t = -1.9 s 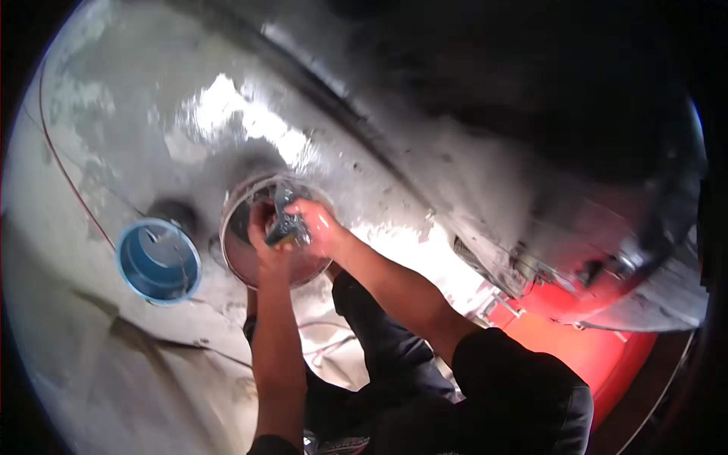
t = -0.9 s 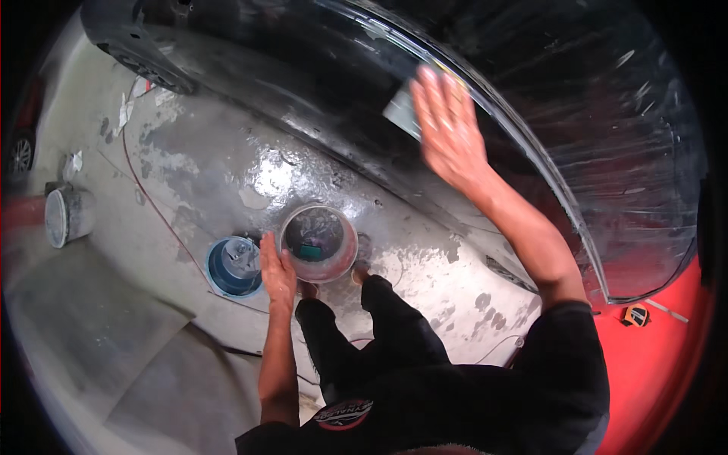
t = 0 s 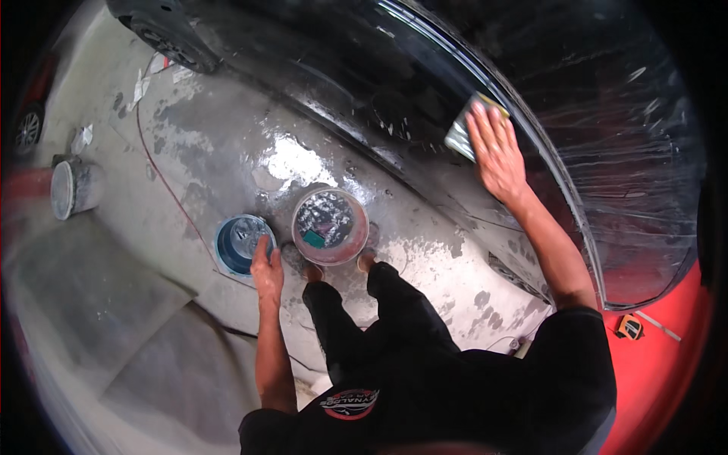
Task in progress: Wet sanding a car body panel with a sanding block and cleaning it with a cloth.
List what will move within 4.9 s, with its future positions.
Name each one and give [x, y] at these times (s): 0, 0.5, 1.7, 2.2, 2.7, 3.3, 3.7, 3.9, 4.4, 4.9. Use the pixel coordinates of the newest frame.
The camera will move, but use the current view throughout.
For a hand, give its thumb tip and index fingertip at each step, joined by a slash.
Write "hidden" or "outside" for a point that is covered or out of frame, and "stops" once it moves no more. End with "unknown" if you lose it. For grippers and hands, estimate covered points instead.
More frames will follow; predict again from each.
gray sandpaper with yellow pad: [473, 127] [457, 110] [417, 71] [376, 69] [465, 128] [517, 173] [524, 179] [484, 127] [466, 109] [463, 112]
left hand: [277, 248]/[267, 234] [279, 240]/[273, 227] [279, 256]/[277, 247] [274, 251]/[271, 241] [274, 272]/[272, 264] [262, 255]/[260, 248] [268, 233]/[266, 224] [286, 230]/[284, 221] [298, 207]/[294, 195] [279, 230]/[275, 218]
right hand: [477, 142]/[465, 105] [470, 131]/[455, 94] [426, 83]/[403, 48] [388, 85]/[363, 58] [472, 137]/[451, 104] [515, 185]/[513, 153] [521, 193]/[529, 159] [486, 151]/[502, 116] [477, 133]/[487, 100] [473, 134]/[481, 96]

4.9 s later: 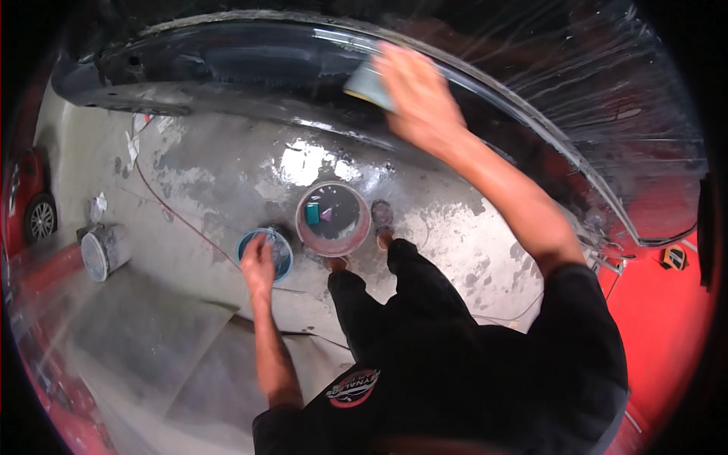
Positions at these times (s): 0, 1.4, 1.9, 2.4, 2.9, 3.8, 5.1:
gray sandpaper with yellow pad: [371, 83] [553, 166] [543, 161] [496, 128] [445, 99] [522, 219] hidden
left hand: [267, 245]/[262, 235] [347, 72]/[363, 41] [341, 72]/[362, 43] [340, 64]/[375, 44] [329, 71]/[364, 47] [488, 133]/[520, 125] [385, 107]/[419, 102]
right hand: [395, 100]/[380, 59] [543, 173]/[551, 149] [536, 169]/[545, 145] [496, 140]/[504, 112] [461, 122]/[469, 100] [528, 215]/[536, 209] [558, 169]/[568, 173]

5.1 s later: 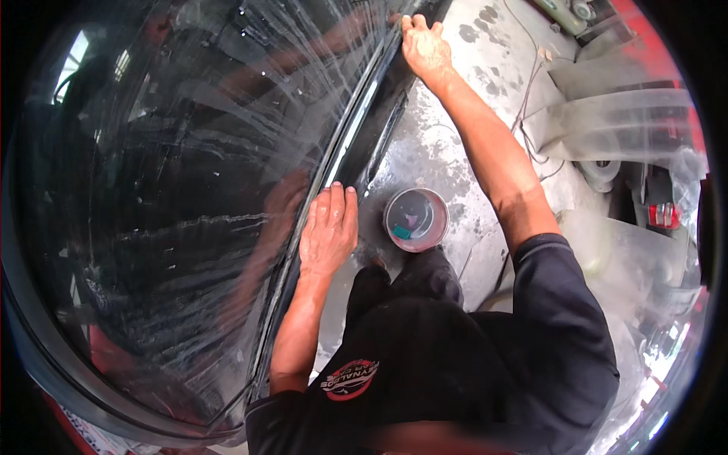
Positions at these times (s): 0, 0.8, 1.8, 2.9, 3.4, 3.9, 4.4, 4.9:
gray sandpaper with yellow pad: hidden [403, 31] [364, 130] [410, 117] [379, 83] [395, 64] [412, 143] [433, 211]
left hand: [348, 211]/[347, 188] [348, 214]/[346, 193] [345, 210]/[342, 186] [363, 187]/[366, 169] [348, 189]/[349, 166] [351, 193]/[351, 169] [340, 187]/[343, 165] [335, 193]/[320, 161]
right hand: [402, 40]/[406, 28] [414, 33]/[409, 19] [370, 114]/[374, 109] [402, 119]/[397, 120] [381, 54]/[391, 61] [397, 32]/[404, 41] [414, 117]/[415, 118] [423, 216]/[425, 215]

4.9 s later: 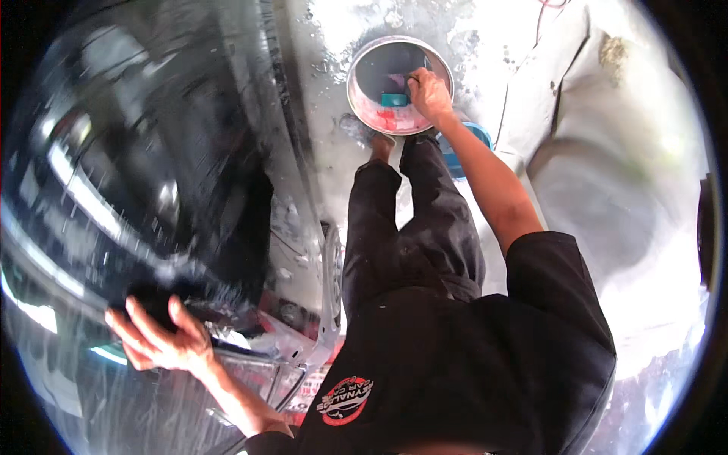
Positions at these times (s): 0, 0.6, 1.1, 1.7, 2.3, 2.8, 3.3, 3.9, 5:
purple cloth: [398, 81] [394, 88] [391, 95] [363, 160] [34, 129] hidden hidden hidden hidden
left hand: [171, 298]/[125, 296] [167, 331]/[116, 338] [173, 331]/[123, 326] [174, 292]/[143, 280] [159, 303]/[130, 314] [171, 293]/[136, 292] [168, 294]/[134, 296] [172, 292]/[139, 288] [170, 294]/[136, 287]
right hand: [409, 81]/[413, 77] [391, 83]/[397, 80] [403, 122]/[404, 115] [367, 207]/[370, 189] [44, 179]/[26, 165] unknown

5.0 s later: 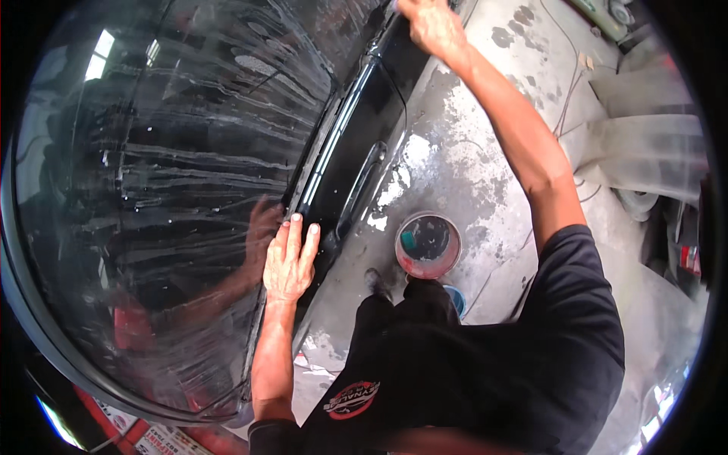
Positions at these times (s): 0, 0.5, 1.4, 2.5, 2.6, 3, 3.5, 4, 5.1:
purple cloth: [397, 6] [399, 86] [383, 81] outside outside [360, 1] outside outside [381, 109]
right hand: [417, 17]/[404, 9] [387, 60]/[373, 51] [386, 58]/[380, 48] unknown

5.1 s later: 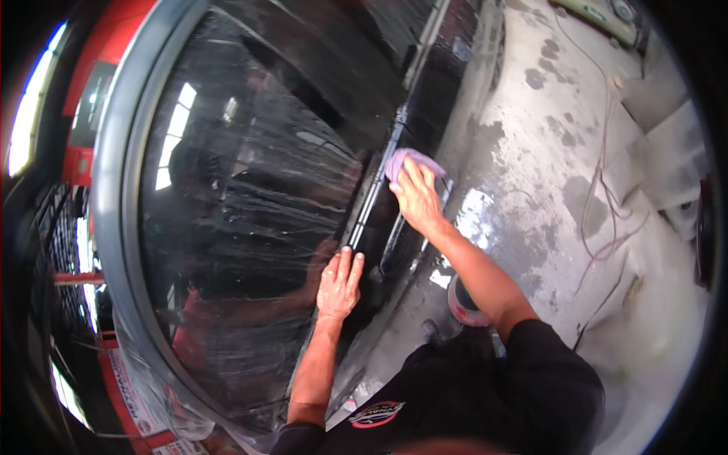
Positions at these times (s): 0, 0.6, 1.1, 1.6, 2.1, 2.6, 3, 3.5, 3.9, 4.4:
purple cloth: [409, 165] [422, 62] [423, 61] [391, 151] [412, 144] [359, 251] [322, 352] [303, 394] [252, 411] [294, 399]
left hand: [350, 278]/[358, 256] [351, 281]/[358, 260] [354, 283]/[361, 260] [351, 276]/[360, 252] [354, 276]/[360, 252] [378, 326]/[378, 313] [340, 392]/[337, 385] [339, 410]/[336, 405] [324, 419]/[319, 414] [335, 424]/[333, 418]
right hand: [393, 185]/[395, 168] [415, 75]/[418, 69] [422, 66]/[418, 63] [382, 172]/[382, 165] [396, 118]/[394, 115] [354, 267]/[355, 256] [321, 369]/[318, 364] [311, 403]/[305, 402] [259, 409]/[251, 413] [303, 402]/[296, 402]

